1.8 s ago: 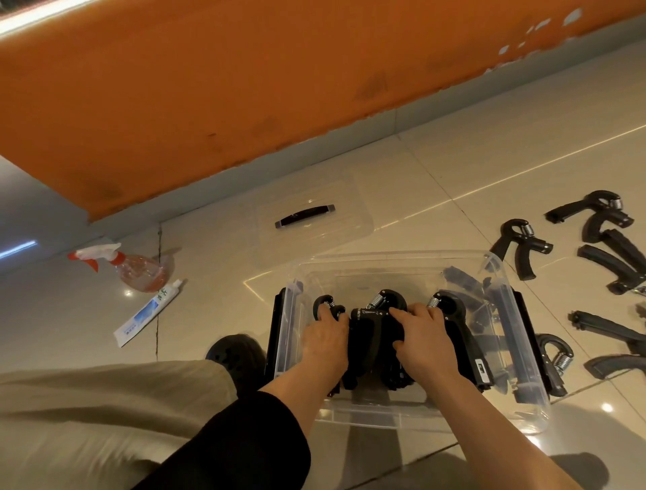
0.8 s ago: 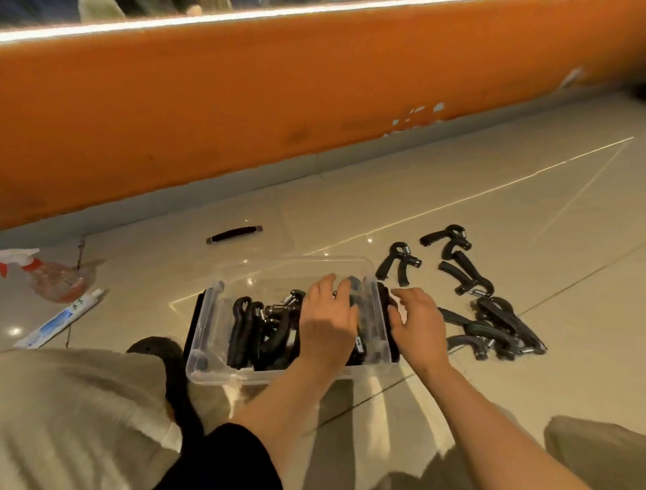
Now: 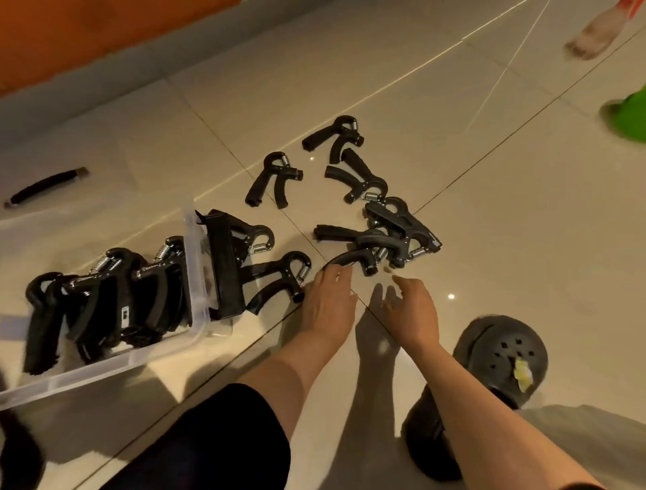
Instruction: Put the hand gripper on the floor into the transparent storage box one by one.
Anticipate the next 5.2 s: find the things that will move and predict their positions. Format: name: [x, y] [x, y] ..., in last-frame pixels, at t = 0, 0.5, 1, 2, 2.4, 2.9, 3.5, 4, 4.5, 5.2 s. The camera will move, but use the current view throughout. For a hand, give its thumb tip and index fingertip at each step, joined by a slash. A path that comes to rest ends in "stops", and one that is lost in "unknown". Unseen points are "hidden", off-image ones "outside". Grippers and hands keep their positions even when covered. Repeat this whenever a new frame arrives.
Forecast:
black hand gripper: [389, 228] [398, 232] [385, 195] [96, 267] [144, 272] [170, 273] [156, 272] stops
black hand gripper: [353, 248] [353, 248] [353, 248] [353, 248] [353, 248] [353, 248] [353, 248] [355, 245] [353, 253] [383, 206]
left hand: [355, 288]/[350, 259] [379, 246]/[382, 227] [372, 215]/[365, 200] [75, 307]/[88, 287] [122, 302]/[136, 291] [150, 295]/[154, 283] [296, 256]/[299, 232] [360, 256]/[355, 238] [352, 266]/[343, 245] [375, 230]/[387, 222]
right hand: [384, 296]/[393, 273] [396, 262]/[398, 246] [421, 225]/[422, 218] [112, 293]/[114, 295] [157, 280]/[166, 270] [185, 299]/[170, 268] [344, 275]/[341, 268] [391, 270]/[392, 248] [397, 255]/[392, 247] [392, 238]/[399, 214]

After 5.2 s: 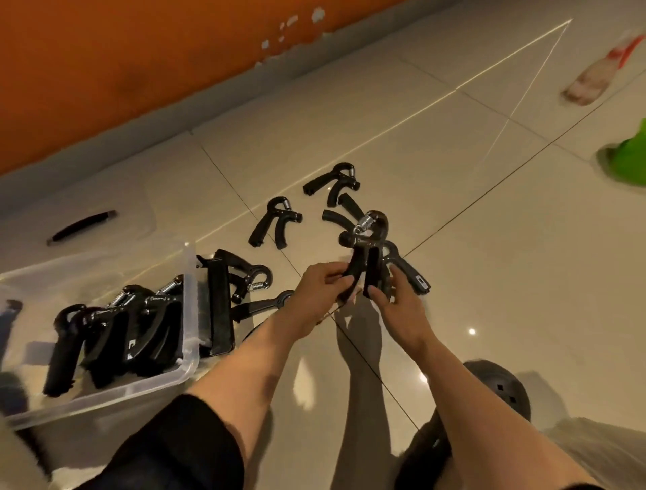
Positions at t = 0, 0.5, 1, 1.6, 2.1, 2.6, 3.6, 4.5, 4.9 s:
black hand gripper: [365, 253] [191, 248] [94, 317] [114, 317] [113, 322] [111, 324] [111, 317] stops
black hand gripper: [264, 306] [264, 306] [264, 306] [264, 306] [264, 306] [264, 306] [270, 309] [332, 280] [228, 254]
left hand: [351, 278]/[362, 270] [160, 288]/[177, 277] [60, 357]/[68, 353] [72, 338]/[84, 328] [79, 351]/[93, 325] [73, 342]/[77, 318] [283, 340]/[270, 302] [323, 286]/[327, 279] [214, 270]/[213, 266]
right hand: [369, 285]/[378, 262] [187, 288]/[195, 297] [82, 352]/[95, 342] [94, 341]/[116, 327] [87, 349]/[112, 351] [94, 341]/[104, 321] [319, 326]/[324, 305] [331, 305]/[330, 287] [226, 287]/[242, 288]

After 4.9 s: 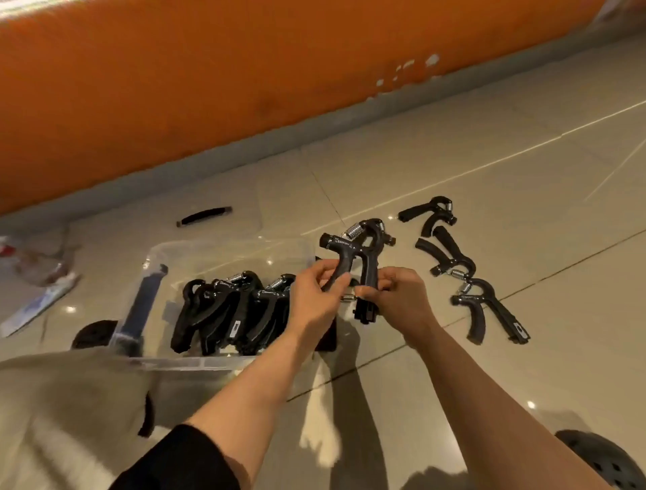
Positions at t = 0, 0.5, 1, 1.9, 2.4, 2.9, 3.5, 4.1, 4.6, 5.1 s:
black hand gripper: [355, 263] [203, 282] [163, 286] [196, 310] [187, 309] stops
black hand gripper: [487, 308] [487, 308] [487, 308] [487, 308] [487, 308] [487, 308] [487, 308] [480, 308] [397, 246] [253, 293]
left hand: [347, 274]/[350, 270] [183, 295]/[191, 283] [150, 298]/[161, 285] [175, 307]/[185, 309] [211, 280]/[213, 267] [417, 338]/[417, 312] [485, 342]/[487, 323] [470, 329]/[463, 326] [402, 271]/[392, 258] [241, 314]/[230, 296]
right hand: [353, 291]/[365, 295] [191, 311]/[204, 298] [161, 320]/[151, 304] [209, 317]/[206, 290] [251, 318]/[239, 295] [446, 361]/[442, 330] [542, 350]/[541, 333] [505, 324]/[504, 332] [425, 284]/[421, 280] [265, 334]/[285, 329]

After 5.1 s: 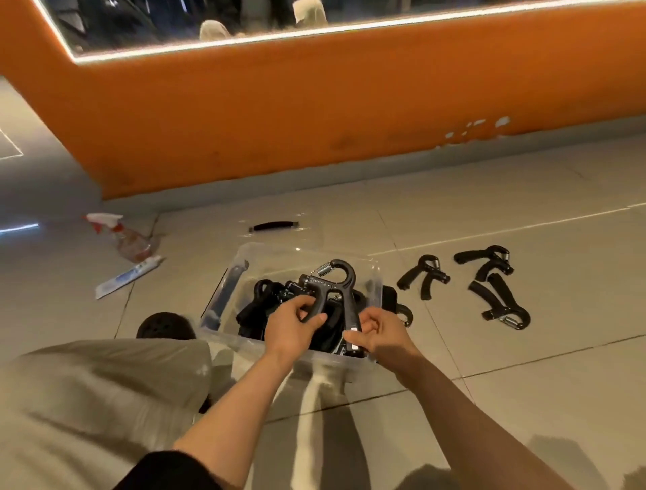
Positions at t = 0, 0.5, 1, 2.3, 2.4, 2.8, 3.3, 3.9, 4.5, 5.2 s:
black hand gripper: [334, 298] [340, 296] [343, 306] [345, 311] stops
black hand gripper: [502, 302] [502, 302] [502, 302] [502, 302] [502, 302] [502, 302] [502, 302] [502, 303] [504, 310] [466, 252]
left hand: [325, 313]/[314, 297] [325, 318]/[324, 298] [327, 316]/[331, 293] [470, 334]/[461, 302] [467, 341]/[454, 306] [470, 352]/[456, 328] [535, 337]/[517, 317] [517, 323]/[492, 299] [514, 329]/[482, 303] [478, 270]/[461, 259]
right hand: [344, 334]/[365, 333] [344, 335]/[356, 286] [349, 344]/[353, 324] [495, 329]/[493, 313] [488, 325]/[482, 309] [488, 344]/[470, 328] [574, 334]/[562, 328] [523, 296]/[497, 281] [533, 312]/[520, 307] [499, 253]/[484, 249]

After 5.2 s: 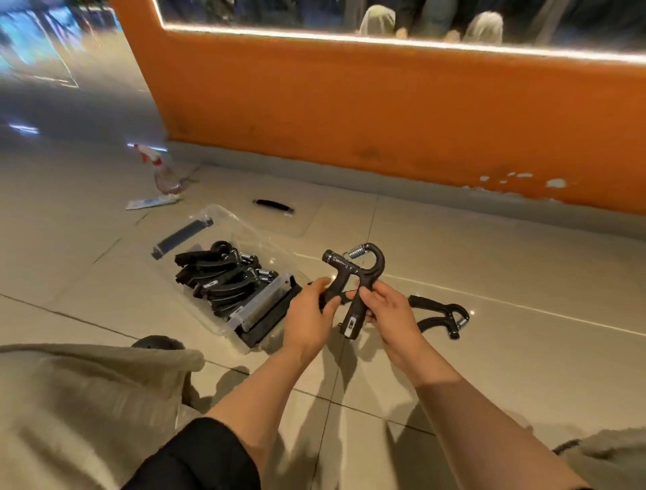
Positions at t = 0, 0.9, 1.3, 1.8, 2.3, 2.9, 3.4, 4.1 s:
black hand gripper: [353, 281] [229, 257] [226, 260] [232, 270] [230, 272] [224, 269] stops
left hand: [338, 297]/[334, 282] [202, 262]/[206, 247] [201, 256]/[208, 246] [210, 262]/[217, 261] [210, 257]/[216, 251] [302, 289]/[316, 272] [345, 303]/[350, 291] [356, 301]/[355, 292]
right hand: [362, 289]/[352, 281] [221, 272]/[233, 260] [219, 266]/[222, 268] [220, 268]/[220, 270] [219, 267]/[219, 276] [337, 301]/[341, 300] [370, 317]/[379, 315] [360, 312]/[356, 308]

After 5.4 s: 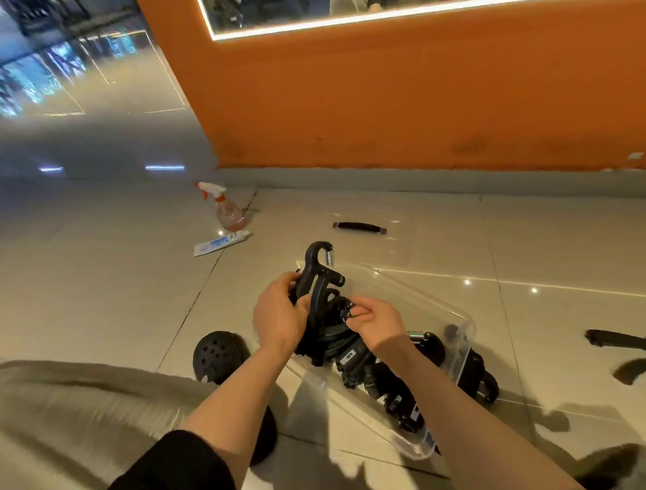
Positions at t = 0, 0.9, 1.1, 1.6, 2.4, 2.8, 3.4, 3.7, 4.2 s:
black hand gripper: [316, 278] [319, 299] [318, 301] [318, 310] [320, 306] [321, 308] [326, 313] [328, 313] [331, 321]
left hand: [309, 292]/[302, 272] [306, 302]/[310, 294] [309, 326]/[311, 289] [311, 320]/[317, 306] [317, 333]/[323, 315] [314, 328]/[323, 295] [306, 345]/[315, 302] [312, 342]/[319, 302] [444, 300]/[439, 279]
right hand: [347, 321]/[348, 296] [341, 338]/[335, 314] [341, 339]/[335, 315] [340, 339]/[336, 315] [340, 339]/[337, 315] [343, 339]/[342, 314] [348, 347]/[346, 318] [351, 350]/[349, 317] [474, 324]/[465, 310]

